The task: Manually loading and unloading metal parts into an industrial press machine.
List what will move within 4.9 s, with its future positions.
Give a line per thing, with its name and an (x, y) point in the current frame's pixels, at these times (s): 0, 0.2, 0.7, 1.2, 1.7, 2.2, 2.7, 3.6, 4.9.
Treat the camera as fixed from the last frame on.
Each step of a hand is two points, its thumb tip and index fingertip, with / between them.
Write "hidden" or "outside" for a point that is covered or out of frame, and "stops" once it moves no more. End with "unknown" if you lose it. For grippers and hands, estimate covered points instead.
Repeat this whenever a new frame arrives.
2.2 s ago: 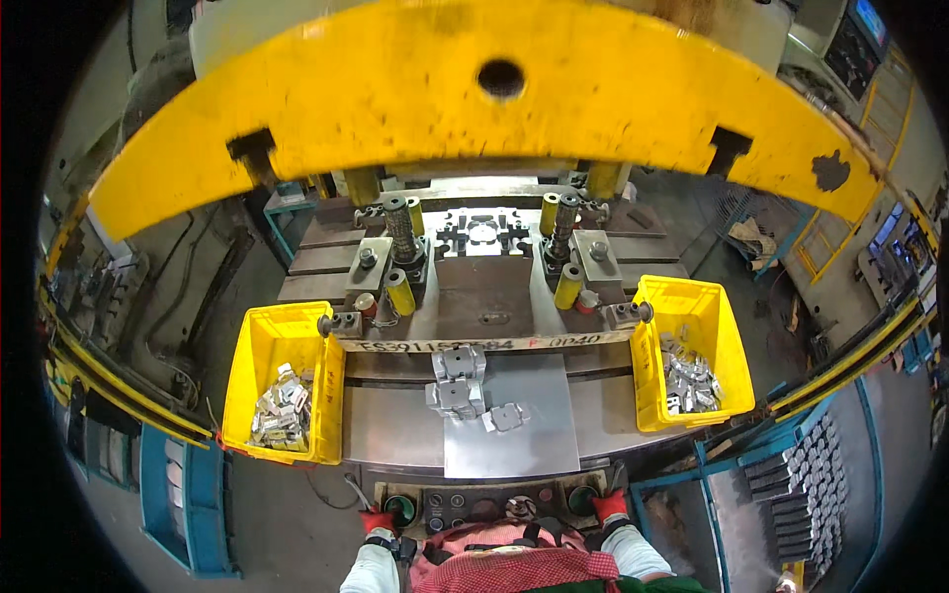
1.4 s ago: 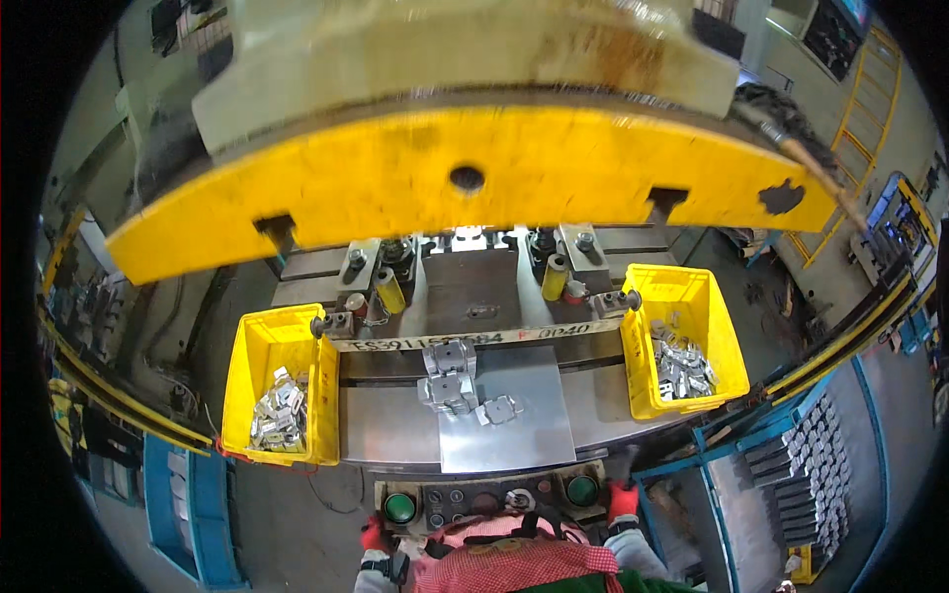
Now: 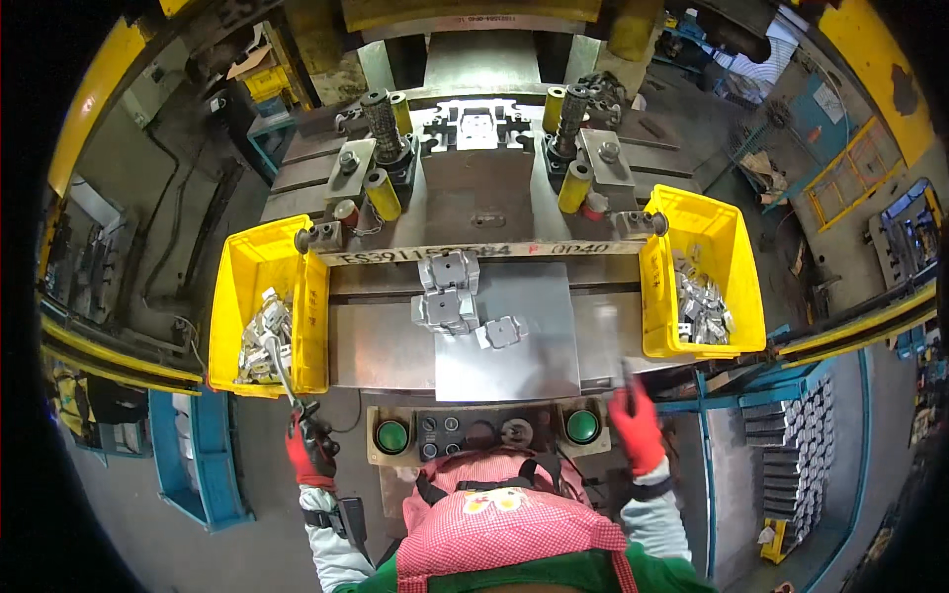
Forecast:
metal magnetic pickup wand: (285, 378) (300, 357) (301, 364) (284, 419) (361, 431) (358, 430) (352, 427) (358, 227) (291, 359)
metal magnetic pickup wand: (618, 363) (531, 356) (529, 152) (514, 141) (671, 406) (614, 399) (614, 401) (662, 231) (533, 355)
notched sheet metal blank: (501, 334) (502, 330) (499, 121) (488, 132) (480, 132) (480, 132) (480, 132) (480, 132) hidden
left hand: (296, 412)/(312, 408) (319, 402)/(320, 384) (339, 402)/(322, 383) (320, 439)/(304, 436) (382, 439)/(371, 441) (395, 437)/(360, 436) (390, 433)/(360, 431) (370, 293)/(359, 269) (315, 396)/(312, 387)
right hand: (614, 400)/(627, 372) (551, 394)/(553, 363) (543, 191)/(542, 176) (529, 174)/(530, 166) (650, 415)/(667, 412) (588, 423)/(621, 408) (588, 423)/(615, 412) (627, 278)/(646, 255) (551, 398)/(553, 365)

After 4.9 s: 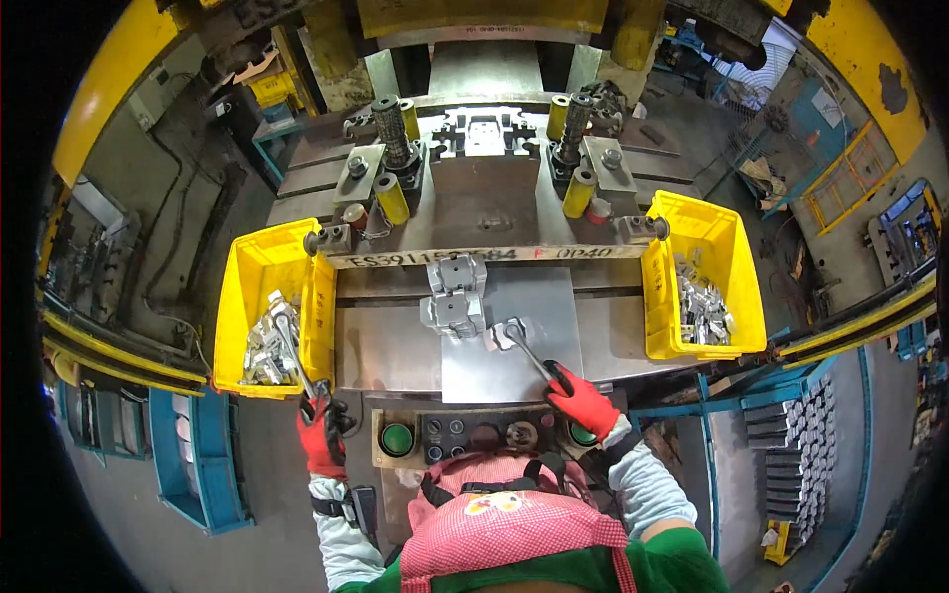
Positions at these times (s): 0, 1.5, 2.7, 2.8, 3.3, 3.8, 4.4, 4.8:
metal magnetic pickup wand: (297, 363) (293, 407) (369, 425) (360, 433) (357, 429) (351, 441) (462, 146) (330, 232)
metal magnetic pickup wand: (535, 359) (490, 155) (624, 414) (616, 409) (617, 408) (662, 413) (511, 144) (690, 240)
notched sheet metal blank: (506, 335) (482, 136) (494, 133) (494, 133) (494, 133) (494, 133) (485, 124) hidden
left hand: (321, 400)/(317, 391) (319, 429)/(318, 421) (406, 433)/(383, 436) (393, 441)/(368, 442) (398, 435)/(374, 435) (370, 450)/(371, 455) (459, 170)/(462, 166) (340, 281)/(338, 263)
right hand: (554, 400)/(556, 369) (482, 187)/(505, 170) (598, 433)/(625, 424) (591, 433)/(618, 421) (592, 433)/(625, 423) (643, 420)/(652, 422) (514, 179)/(523, 163) (663, 292)/(681, 265)

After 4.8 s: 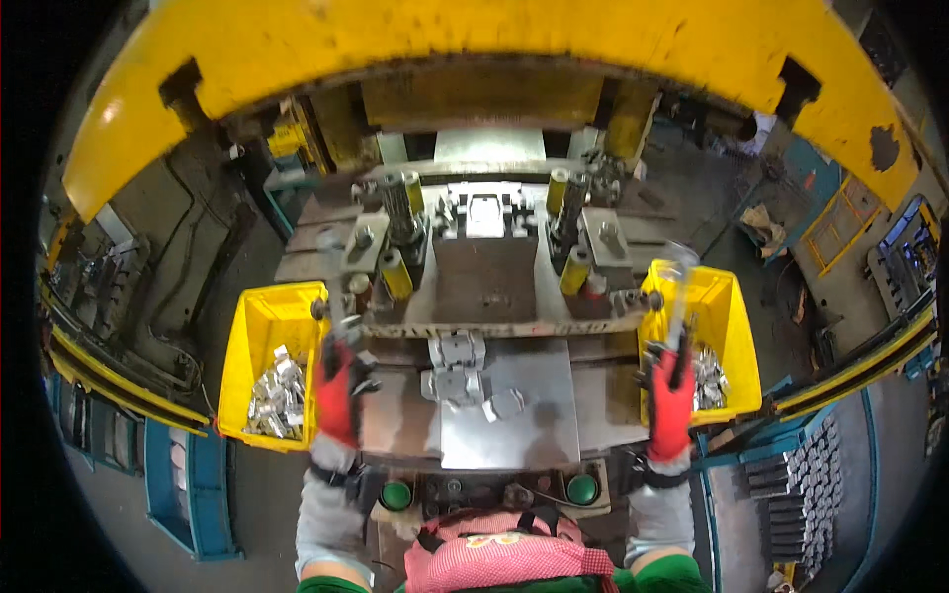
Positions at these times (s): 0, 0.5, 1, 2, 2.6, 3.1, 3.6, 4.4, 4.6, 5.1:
metal magnetic pickup wand: (335, 304) (257, 413) (416, 290) (271, 446) (285, 472) (341, 492) (351, 485) (355, 478) (355, 479) (315, 455)
metal magnetic pickup wand: (678, 311) (655, 395) (586, 414) (567, 401) (501, 235) (722, 425) (608, 467) (615, 467) (612, 467) (731, 383)
notched sheet metal blank: (506, 403) (506, 403) (506, 403) (532, 361) (481, 212) stops
left hand: (344, 351)/(342, 334) (285, 452)/(278, 443) (421, 320)/(411, 323) (307, 474)/(297, 454) (311, 489)/(314, 486) (364, 504)/(356, 507) (393, 492)/(378, 486) (393, 493)/(364, 489) (386, 489)/(373, 491) (341, 472)/(325, 455)
right hand: (651, 363)/(670, 336) (638, 442)/(661, 415) (585, 464)/(604, 427) (578, 442)/(576, 413) (503, 261)/(507, 258) (678, 443)/(709, 438) (586, 490)/(619, 478) (584, 490)/(612, 483) (585, 488)/(609, 481) (690, 414)/(716, 400)

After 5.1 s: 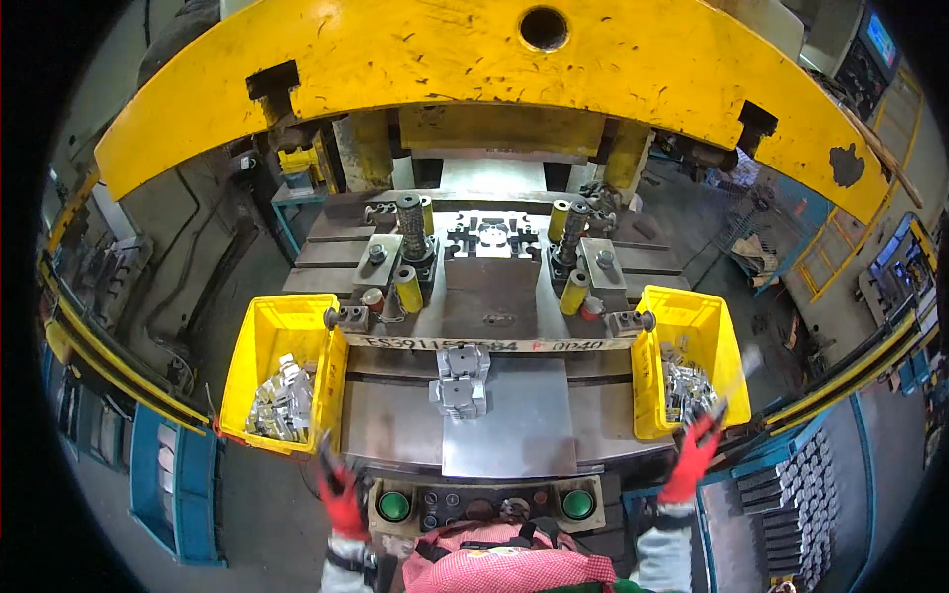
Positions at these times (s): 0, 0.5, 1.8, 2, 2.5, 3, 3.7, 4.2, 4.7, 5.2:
metal magnetic pickup wand: (325, 452) (482, 244) (413, 401) (475, 425) (472, 390) (481, 410) (349, 443) (323, 455) (339, 500) (367, 489)
metal magnetic pickup wand: (727, 397) (528, 242) (525, 384) (559, 393) (559, 370) (593, 370) (555, 308) (514, 255) (723, 454) (614, 484)
stack of sheet metal blanks: (458, 396) (458, 396) (469, 398) (506, 403) (507, 379) (519, 371) stops
notched sheet metal blank: hidden hidden hidden hidden hidden (518, 366) (537, 271) (498, 235) stops
left hand: (350, 470)/(334, 454) (460, 266)/(463, 262) (448, 438)/(461, 438) (491, 462)/(495, 454) (480, 421)/(483, 428) (498, 437)/(492, 421) (382, 480)/(373, 462) (355, 482)/(347, 470) (358, 512)/(356, 519) (396, 505)/(379, 502)
right hand: (687, 426)/(712, 413) (513, 277)/(524, 263) (499, 421)/(510, 410) (526, 426)/(539, 414) (527, 405)/(545, 389) (560, 408)/(575, 389) (557, 363)/(563, 338) (515, 279)/(518, 277) (679, 465)/(706, 463) (588, 505)/(606, 497)

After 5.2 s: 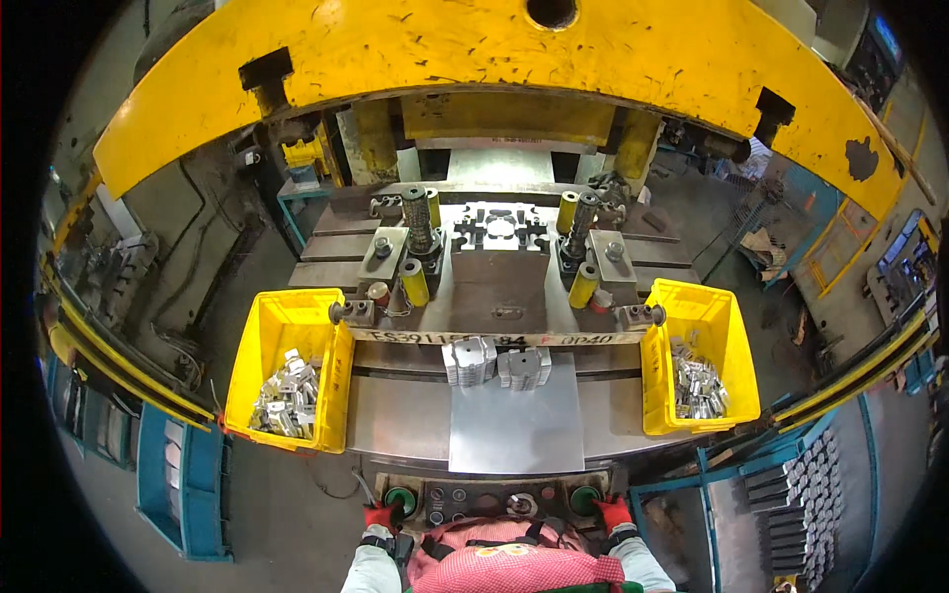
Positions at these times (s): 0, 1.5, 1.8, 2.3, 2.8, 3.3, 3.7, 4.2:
metal magnetic pickup wand: (366, 489) (360, 492) (287, 484) (468, 240) (270, 363) (317, 455) (473, 414) (481, 413)
metal magnetic pickup wand: (615, 479) (612, 479) (718, 453) (516, 239) (708, 366) (676, 411) (647, 414) (638, 411)
left hand: (396, 504)/(379, 502) (384, 503)/(371, 505) (327, 503)/(324, 502) (464, 275)/(471, 253) (295, 411)/(290, 403) (336, 469)/(322, 458) (473, 445)/(456, 446) (485, 439)/(465, 439)
right hand: (589, 501)/(607, 492) (589, 499)/(608, 493) (679, 468)/(696, 466) (518, 268)/(520, 259) (680, 408)/(696, 388) (652, 448)/(672, 432) (627, 451)/(647, 428) (619, 453)/(639, 428)

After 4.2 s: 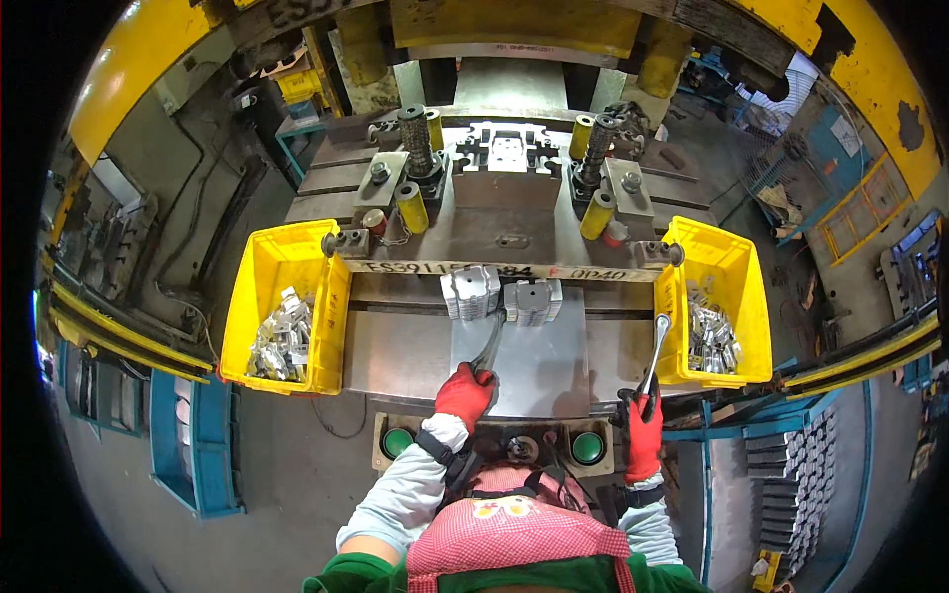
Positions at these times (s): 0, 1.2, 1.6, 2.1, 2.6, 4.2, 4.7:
metal magnetic pickup wand: (488, 348) (307, 371) (284, 417) (360, 443) (361, 429) (346, 309) (466, 155)
metal magnetic pickup wand: (654, 359) (538, 180) (516, 171) (705, 438) (617, 427) (699, 284) (572, 156)
notched sheet metal blank: (532, 295) (517, 142) (512, 153) (500, 152) (500, 152) (500, 152) hidden
small stamped metal bracket: hidden hidden hidden hidden hidden (487, 150) (475, 111)
small stamped metal bracket: hidden hidden hidden hidden hidden (515, 150) (565, 110)
left hand: (491, 378)/(470, 377) (344, 408)/(336, 395) (319, 441)/(311, 433) (386, 462)/(379, 452) (399, 442)/(371, 439) (361, 364)/(355, 344) (477, 183)/(477, 178)
right hand: (630, 403)/(652, 378) (541, 219)/(546, 197) (518, 200)/(527, 196) (676, 438)/(697, 441) (591, 447)/(619, 438) (679, 343)/(700, 324) (566, 191)/(581, 175)

